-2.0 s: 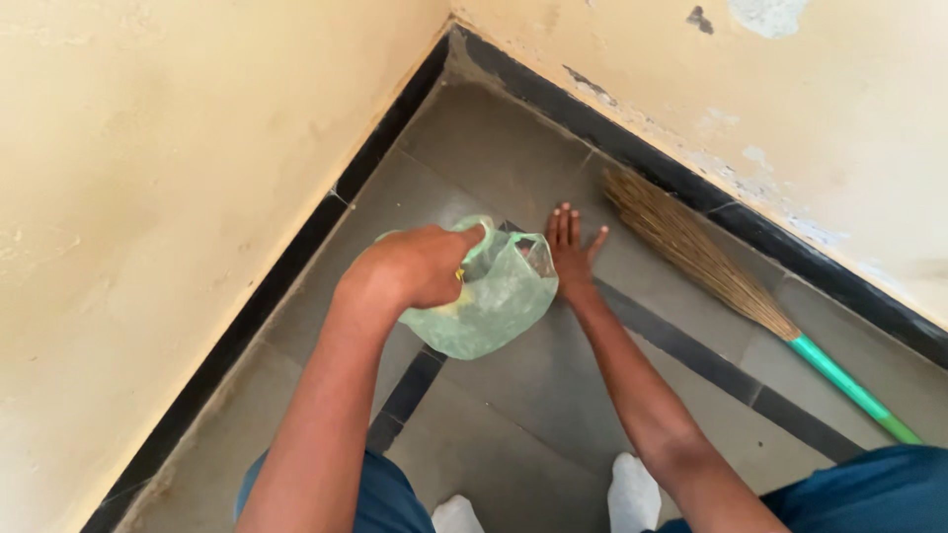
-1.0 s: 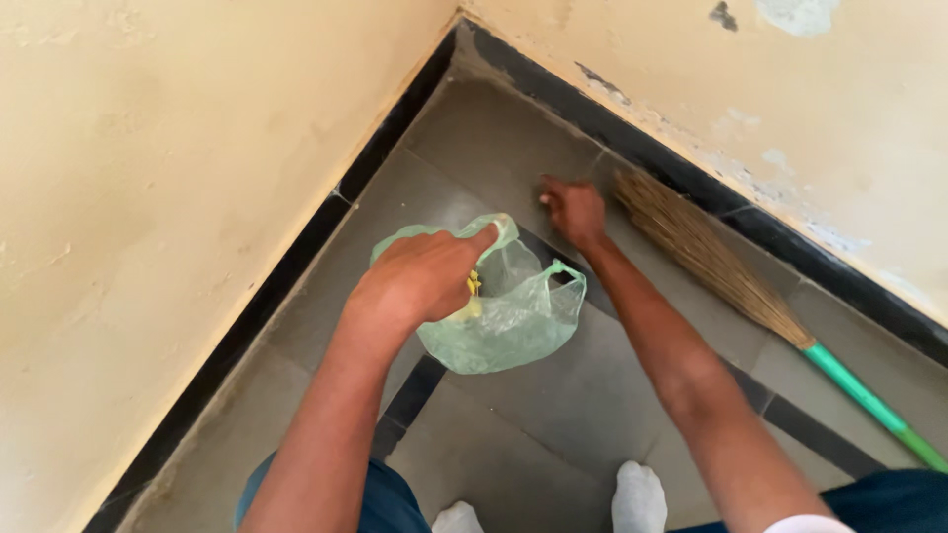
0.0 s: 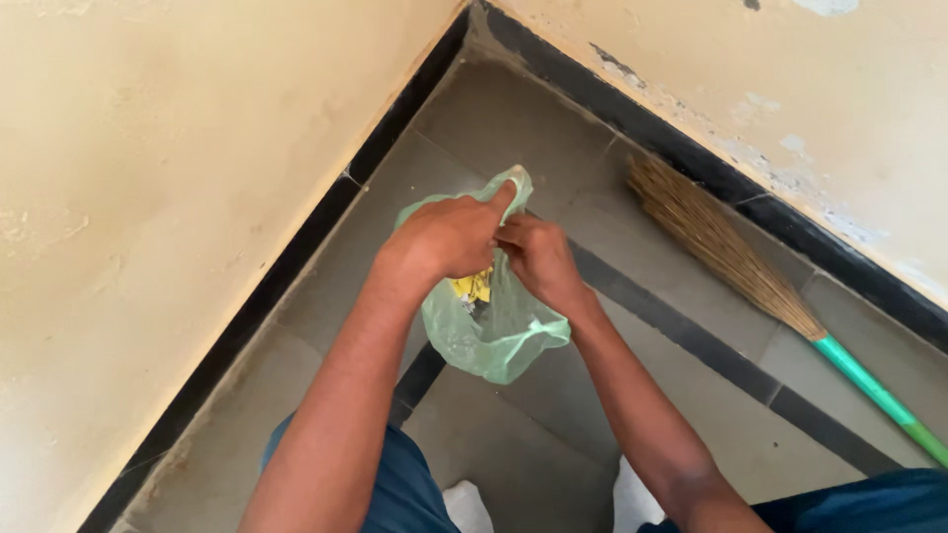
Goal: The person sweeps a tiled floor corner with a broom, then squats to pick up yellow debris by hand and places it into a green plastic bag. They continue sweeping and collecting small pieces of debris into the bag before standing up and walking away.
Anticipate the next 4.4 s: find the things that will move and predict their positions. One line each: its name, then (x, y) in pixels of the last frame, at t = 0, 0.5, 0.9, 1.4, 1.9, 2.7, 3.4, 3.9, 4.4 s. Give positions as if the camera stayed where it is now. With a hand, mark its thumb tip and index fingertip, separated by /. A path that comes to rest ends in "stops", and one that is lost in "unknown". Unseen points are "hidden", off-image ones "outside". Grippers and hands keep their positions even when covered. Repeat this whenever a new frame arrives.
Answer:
green plastic bag: (483, 299) (510, 284) (506, 272) (506, 260) (475, 288) (505, 271) (503, 254) (480, 281) (503, 260)
left hand: (472, 248)/(506, 185) (467, 258)/(514, 204) (462, 257)/(507, 199) (461, 254)/(499, 191) (474, 258)/(505, 184) (460, 240)/(495, 198) (458, 245)/(495, 190) (462, 237)/(496, 185) (451, 242)/(488, 197)
right hand: (507, 242)/(495, 233) (543, 219)/(564, 174) (537, 183)/(540, 168) (562, 157)/(556, 152) (498, 262)/(492, 256) (533, 180)/(543, 155) (558, 158)/(554, 149) (500, 232)/(496, 228) (517, 178)/(546, 140)

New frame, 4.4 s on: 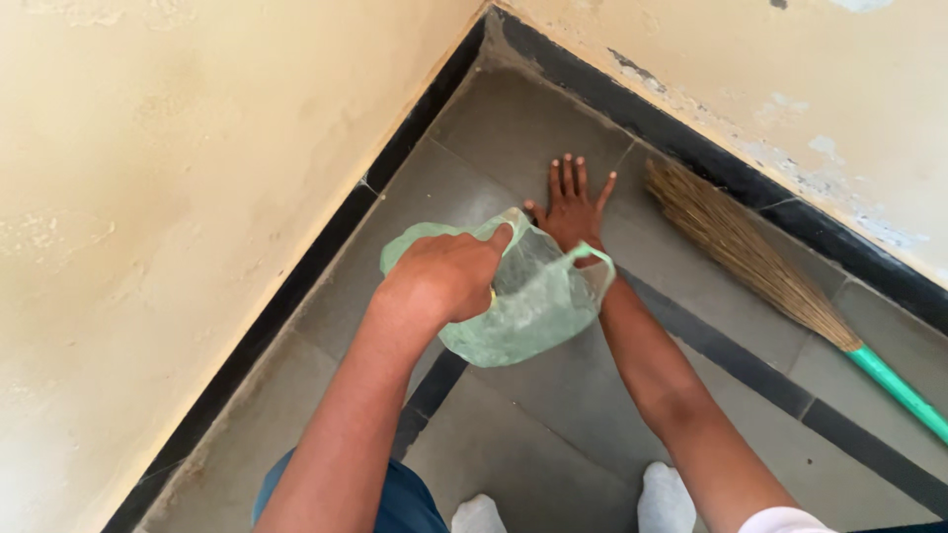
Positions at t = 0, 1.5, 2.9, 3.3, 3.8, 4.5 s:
right hand: (528, 201)/(557, 161) (543, 202)/(551, 170) (515, 209)/(545, 167) (561, 164)/(553, 162) (579, 181)/(593, 153) (573, 190)/(577, 179)

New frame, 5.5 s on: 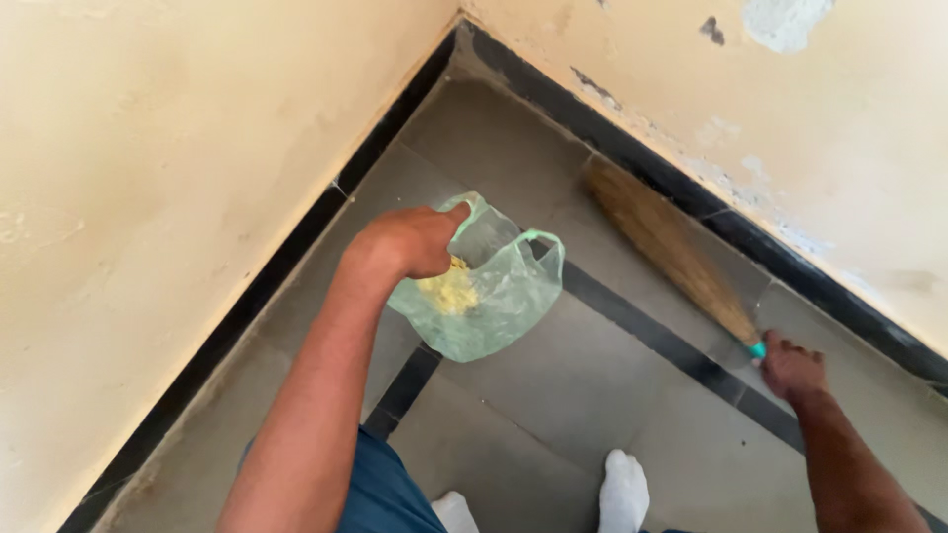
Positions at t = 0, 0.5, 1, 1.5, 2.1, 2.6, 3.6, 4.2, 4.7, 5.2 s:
green plastic bag: (480, 286) (481, 285) (469, 291) (438, 317) (432, 338) (440, 335) (436, 334) (443, 332) stops
straw broom with green handle: (733, 321) (617, 183) (614, 173) (650, 179) (672, 178) (683, 256) (684, 271) stops
left hand: (428, 255)/(465, 203) (432, 256)/(466, 202) (433, 270)/(471, 231) (392, 298)/(441, 257) (389, 304)/(438, 266) (400, 299)/(452, 259) (399, 294)/(447, 256) (411, 291)/(457, 255) stops
right hand: (758, 359)/(767, 343) (647, 220)/(653, 178) (653, 212)/(648, 171) (696, 216)/(691, 173) (740, 217)/(716, 172) (742, 301)/(726, 254) (489, 197)/(498, 164) (480, 254)/(474, 221) (480, 255)/(504, 220) (474, 231)/(483, 209)

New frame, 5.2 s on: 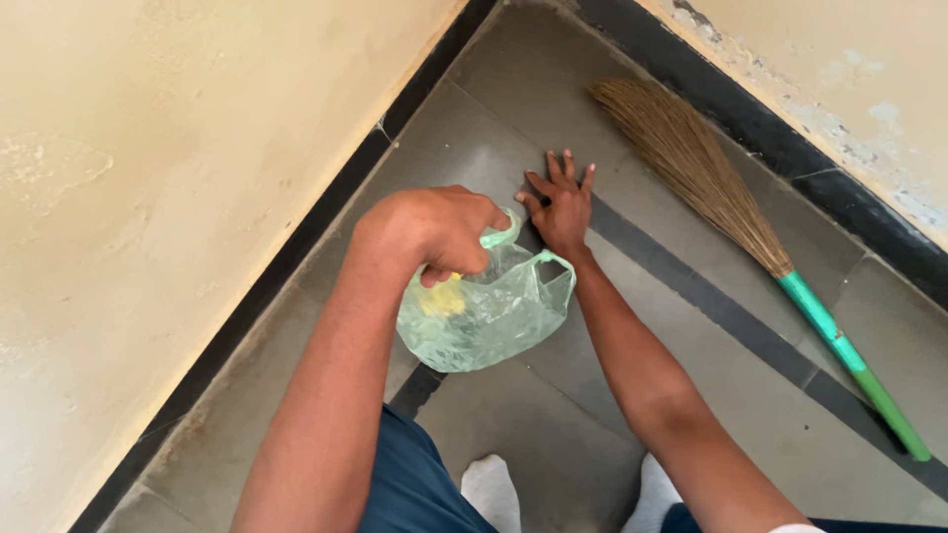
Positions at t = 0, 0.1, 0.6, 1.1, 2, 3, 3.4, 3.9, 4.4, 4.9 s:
green plastic bag: (481, 306) (478, 301) (465, 309) (451, 328) (456, 350) (655, 400) (904, 374) hidden hidden hidden
straw broom with green handle: (769, 252) (769, 252) (769, 252) (769, 252) (769, 252) (769, 252) (769, 252) (868, 253) hidden hidden
left hand: (444, 263)/(501, 219) (447, 265)/(501, 222) (438, 263)/(504, 209) (461, 246)/(511, 206) (449, 256)/(499, 209) (455, 226)/(500, 171) (494, 217)/(529, 175) (537, 221)/(549, 159) outside outside/(410, 386)
right hand: (519, 198)/(530, 174) (520, 188)/(524, 177) (566, 178)/(560, 167) (557, 227)/(543, 221) (562, 183)/(553, 176) (557, 205)/(546, 197) (767, 318)/(807, 299) (856, 345)/(870, 323) outside outside

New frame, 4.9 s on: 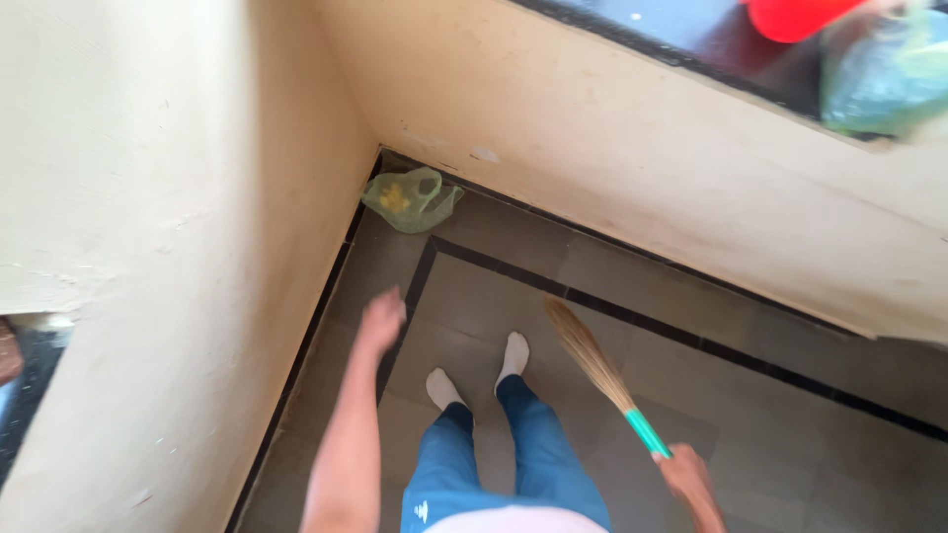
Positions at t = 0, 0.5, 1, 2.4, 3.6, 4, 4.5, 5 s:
green plastic bag: (410, 200) (410, 200) (410, 200) (493, 204) (488, 234) (497, 232) (506, 291) (490, 285)
straw broom with green handle: (621, 400) (570, 400) (572, 350) (577, 289) stops
left hand: (401, 305)/(395, 285) outside (396, 425)/(394, 405) (466, 207)/(470, 194) (509, 264)/(502, 247) (509, 256)/(509, 250) (491, 267)/(486, 261) (405, 251)/(403, 250)
right hand: (649, 450)/(661, 465) (612, 478)/(627, 443) (586, 401)/(573, 383) (548, 258)/(562, 250) (511, 248)/(510, 237) (484, 268)/(484, 231) (477, 286)/(480, 273) (472, 278)/(471, 260)

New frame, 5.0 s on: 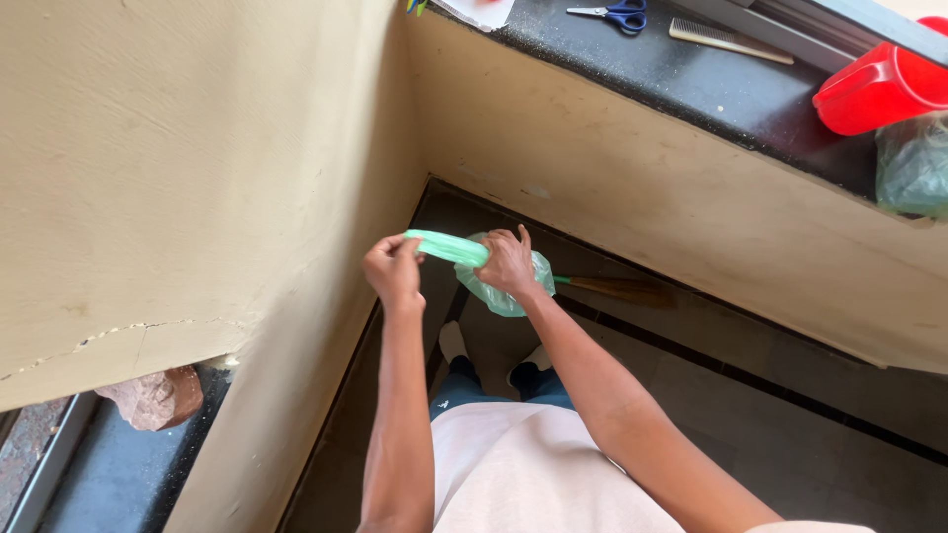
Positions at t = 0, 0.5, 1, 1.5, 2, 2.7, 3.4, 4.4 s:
green plastic bag: (501, 277) (493, 230) (464, 252) (444, 249) (465, 255) (474, 261) (474, 247) (464, 203)
left hand: (417, 240)/(414, 238) (465, 274)/(465, 274) (471, 267)/(467, 251) (450, 260)/(438, 251) (468, 283)/(464, 275) (459, 273)/(450, 266) (444, 265)/(418, 261) (478, 224)/(502, 224)
right hand: (480, 268)/(479, 250) (508, 205)/(515, 217) (494, 243)/(483, 241) (487, 263)/(483, 252) (491, 273)/(485, 261) (493, 280)/(500, 282) (491, 252)/(498, 245) (519, 255)/(513, 250)

